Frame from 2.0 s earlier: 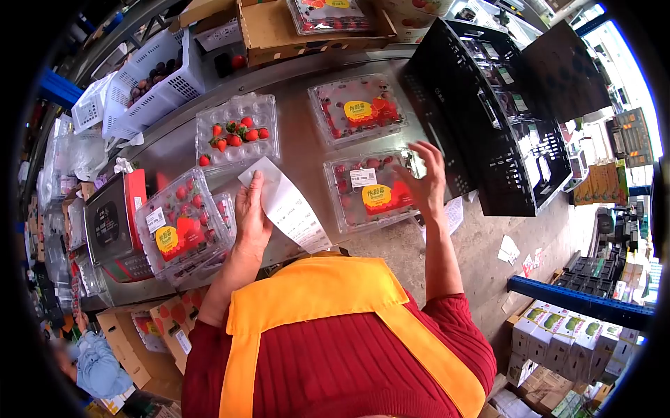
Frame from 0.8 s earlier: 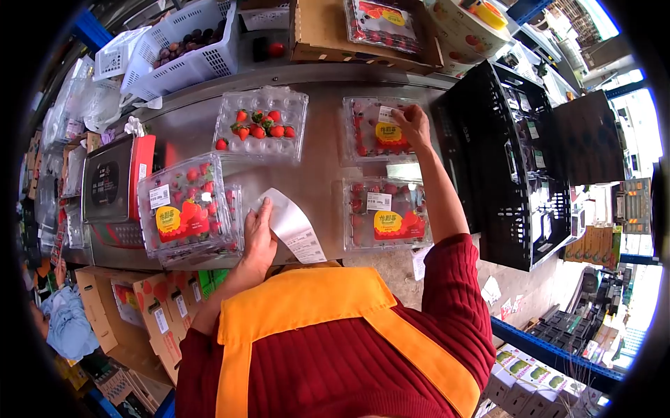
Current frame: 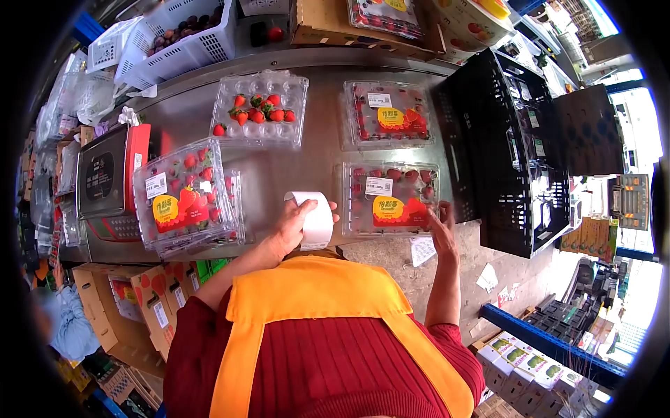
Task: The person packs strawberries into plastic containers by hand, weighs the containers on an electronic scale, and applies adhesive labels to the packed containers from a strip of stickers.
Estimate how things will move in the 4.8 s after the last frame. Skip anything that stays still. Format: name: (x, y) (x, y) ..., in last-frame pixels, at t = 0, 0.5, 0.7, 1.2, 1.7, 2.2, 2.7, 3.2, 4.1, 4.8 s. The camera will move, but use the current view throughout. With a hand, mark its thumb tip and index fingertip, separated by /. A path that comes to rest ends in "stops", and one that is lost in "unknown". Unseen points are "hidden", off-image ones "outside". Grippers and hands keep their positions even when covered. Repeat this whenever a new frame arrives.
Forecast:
strip of white adhesive labels: (314, 217) (264, 244) (219, 274) (180, 284) (270, 202) (238, 176) (93, 282) (131, 270) (208, 226) (415, 193)
labelled clear strawberry container: (390, 199) (426, 84) (407, 85) (400, 97) stops
labelled clear strawberry container: (182, 194) (182, 194) (182, 194) (182, 194) (182, 194) (177, 201) (102, 306) (89, 307) (96, 290) (96, 290)
left hand: (315, 203)/(324, 198) (272, 243)/(283, 231) (225, 271)/(223, 260) (179, 276)/(180, 262) (137, 267)/(141, 260) (182, 245)/(172, 237) (104, 341)/(105, 317) (95, 327)/(94, 324) (94, 283)/(92, 275) (357, 97)/(353, 104)
right hand: (428, 212)/(434, 205) (448, 131)/(461, 114) (435, 112)/(448, 103) (298, 148)/(301, 121) (268, 164)/(261, 164) (201, 151)/(188, 151) (91, 296)/(93, 280) (103, 247)/(112, 235) (190, 195)/(197, 182) (440, 115)/(443, 123)

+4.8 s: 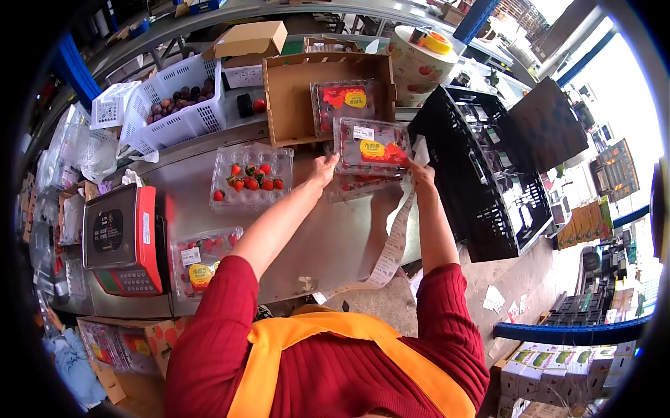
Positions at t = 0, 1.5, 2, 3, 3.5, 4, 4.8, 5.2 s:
strip of white adhesive labels: (399, 230) (227, 269) (150, 319) (159, 319) (167, 314) (190, 305) (394, 211) (398, 200)
labelled clear strawberry container: (372, 146) (158, 293) (120, 409) (119, 387) stops
labelled clear strawberry container: (361, 185) (361, 185) (361, 185) (361, 185) (361, 185) (361, 185) (361, 185) (357, 169)
labelled clear strawberry container: (205, 263) (187, 287) (133, 406) (134, 386) (139, 389) stops
clear strawberry container with red and yellow sticker: (140, 351) (140, 351) (140, 351) (140, 351) (140, 351) (124, 368) (213, 245) (213, 245)
left hand: (334, 154)/(332, 161) (154, 323)/(149, 320) outside/(123, 417) (138, 392)/(120, 400) (139, 385)/(135, 388) (145, 387)/(134, 385) (214, 285)/(212, 288) (223, 293)/(225, 290)
right hand: (408, 156)/(412, 163) (212, 278)/(215, 271) (154, 341)/(153, 329) (159, 331)/(159, 321) (160, 319)/(163, 314) (181, 308)/(187, 308) (413, 171)/(407, 172) (397, 172)/(397, 170)

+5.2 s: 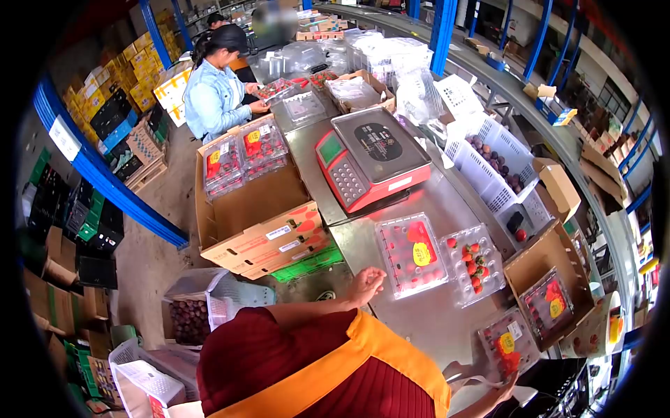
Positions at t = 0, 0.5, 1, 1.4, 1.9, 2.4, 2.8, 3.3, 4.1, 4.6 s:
strip of white adhesive labels: (492, 385) (508, 355) (407, 255) (421, 273) (487, 299) (592, 319) (538, 363) (511, 359) stops
labelled clear strawberry container: (509, 342) (480, 277) (225, 173) (276, 198) (280, 191) stops
clear strawberry container with red and yellow sticker: (411, 254) (411, 254) (411, 254) (411, 254) (411, 254) (411, 254) (411, 254) (411, 254) (416, 267) (422, 281)
small white adhesive label: (514, 330) (482, 254) (227, 153) (279, 182) (290, 182) (290, 182) (290, 182) (290, 182) hidden hidden
left hand: (384, 277)/(384, 277) (434, 297)/(442, 293) (202, 168)/(210, 170) (255, 190)/(261, 198) (393, 277)/(417, 265) (556, 274)/(557, 274) (533, 353)/(538, 337) (382, 235)/(386, 224) (402, 294)/(426, 282) (422, 304)/(441, 295)
right hand: (516, 371)/(515, 371) (485, 333)/(490, 323) (389, 228)/(393, 240) (422, 238)/(422, 250) (584, 268)/(572, 268) unknown

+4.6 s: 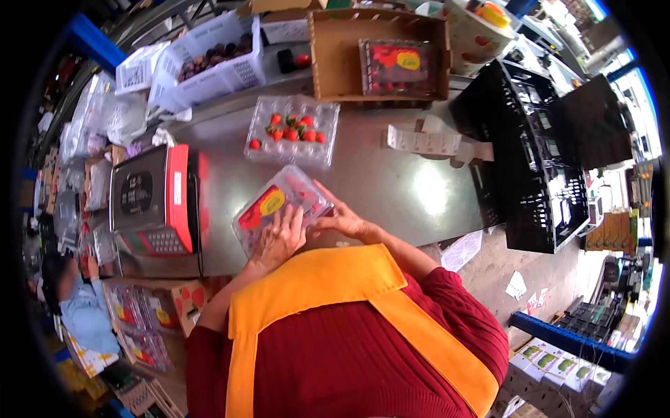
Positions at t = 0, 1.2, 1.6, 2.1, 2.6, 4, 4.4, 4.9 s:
clear strawberry container with red and yellow sticker: (281, 211) (259, 171) (256, 175) (251, 184) (250, 183) (260, 187) (314, 169) (303, 217)
clear plastic lid with red and yellow sticker: hidden (299, 235) (299, 235) (299, 235) (299, 235) (299, 235) (299, 235) (177, 250)
left hand: (299, 230)/(299, 207) (196, 203)/(212, 190) (195, 207)/(210, 192) (192, 209)/(205, 197) (191, 208)/(204, 197) (197, 209)/(214, 198) (240, 233)/(234, 231) (168, 261)/(163, 257)
right hand: (315, 225)/(314, 185) (321, 194)/(307, 147) (318, 199)/(302, 149) (325, 194)/(303, 157) (323, 194)/(301, 159) (320, 161)/(292, 165) (369, 158)/(347, 158) (344, 200)/(329, 200)

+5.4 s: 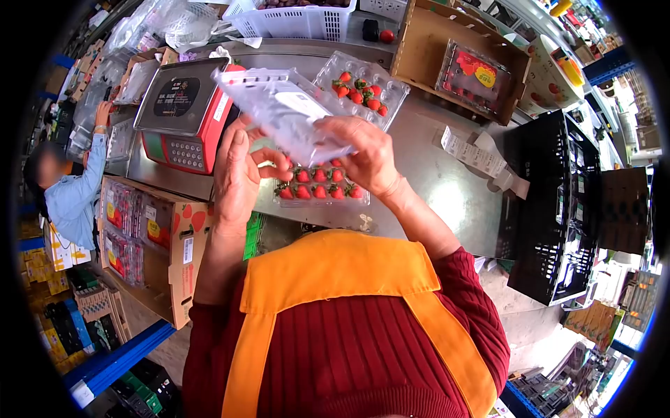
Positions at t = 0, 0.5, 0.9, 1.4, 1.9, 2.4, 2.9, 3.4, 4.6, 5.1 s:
clear strawberry container with red and yellow sticker: (321, 180) (326, 177) (322, 169) (323, 171) (320, 167) (320, 169) (319, 167) (321, 168) (181, 94) (181, 94)
clear plastic lid with red and yellow sticker: (288, 113) (317, 174) (311, 162) (316, 161) (315, 161) (316, 165) (315, 164) (320, 166) (180, 93) (180, 93)
left hand: (239, 131)/(246, 114) (278, 184)/(275, 175) (280, 175)/(267, 163) (278, 135)/(273, 133) (277, 131)/(274, 131) (280, 134)/(277, 144) (271, 164)/(270, 164) (274, 199)/(274, 196) (135, 164)/(132, 162) (247, 187)/(249, 184)
right hand: (335, 159)/(328, 126) (362, 178)/(378, 167) (356, 163)/(374, 152) (371, 136)/(374, 148) (368, 135)/(372, 144) (367, 135)/(366, 143) (371, 167)/(371, 170) (364, 205)/(368, 195) (369, 181)/(371, 172) (327, 202)/(326, 192)

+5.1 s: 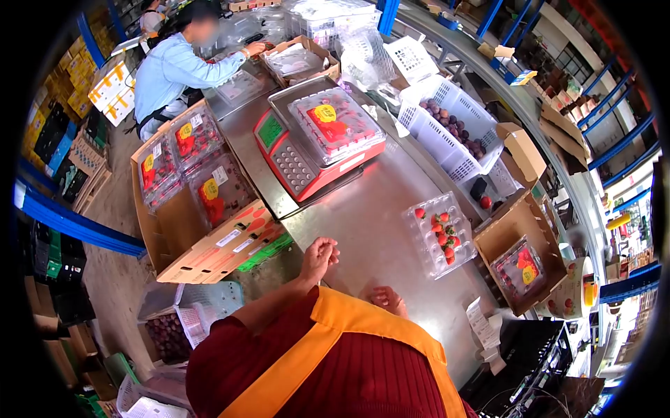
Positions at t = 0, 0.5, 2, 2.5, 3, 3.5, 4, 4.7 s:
clear strawberry container with red and yellow sticker: (335, 123) (335, 123) (367, 259) (378, 287) (378, 287) (378, 287) (378, 287) hidden
clear plastic lid with red and yellow sticker: (335, 121) (335, 121) (372, 260) hidden hidden hidden hidden hidden
clear strawberry container with red and yellow sticker: (519, 269) (519, 269) (519, 269) (451, 235) (400, 229) (400, 247) (397, 250) (404, 273)
left hand: (329, 244)/(333, 243) (312, 164)/(306, 156) (353, 246)/(341, 229) (417, 265)/(421, 255) (366, 245)/(373, 240) (374, 247)/(355, 225) (413, 295)/(411, 262) (411, 276)/(425, 256)
right hand: (373, 299)/(377, 291) (377, 304)/(380, 297) (527, 284)/(539, 272) (481, 270)/(475, 255) (437, 276)/(439, 247) (415, 289)/(419, 264) (421, 292)/(407, 273) (432, 278)/(425, 265)

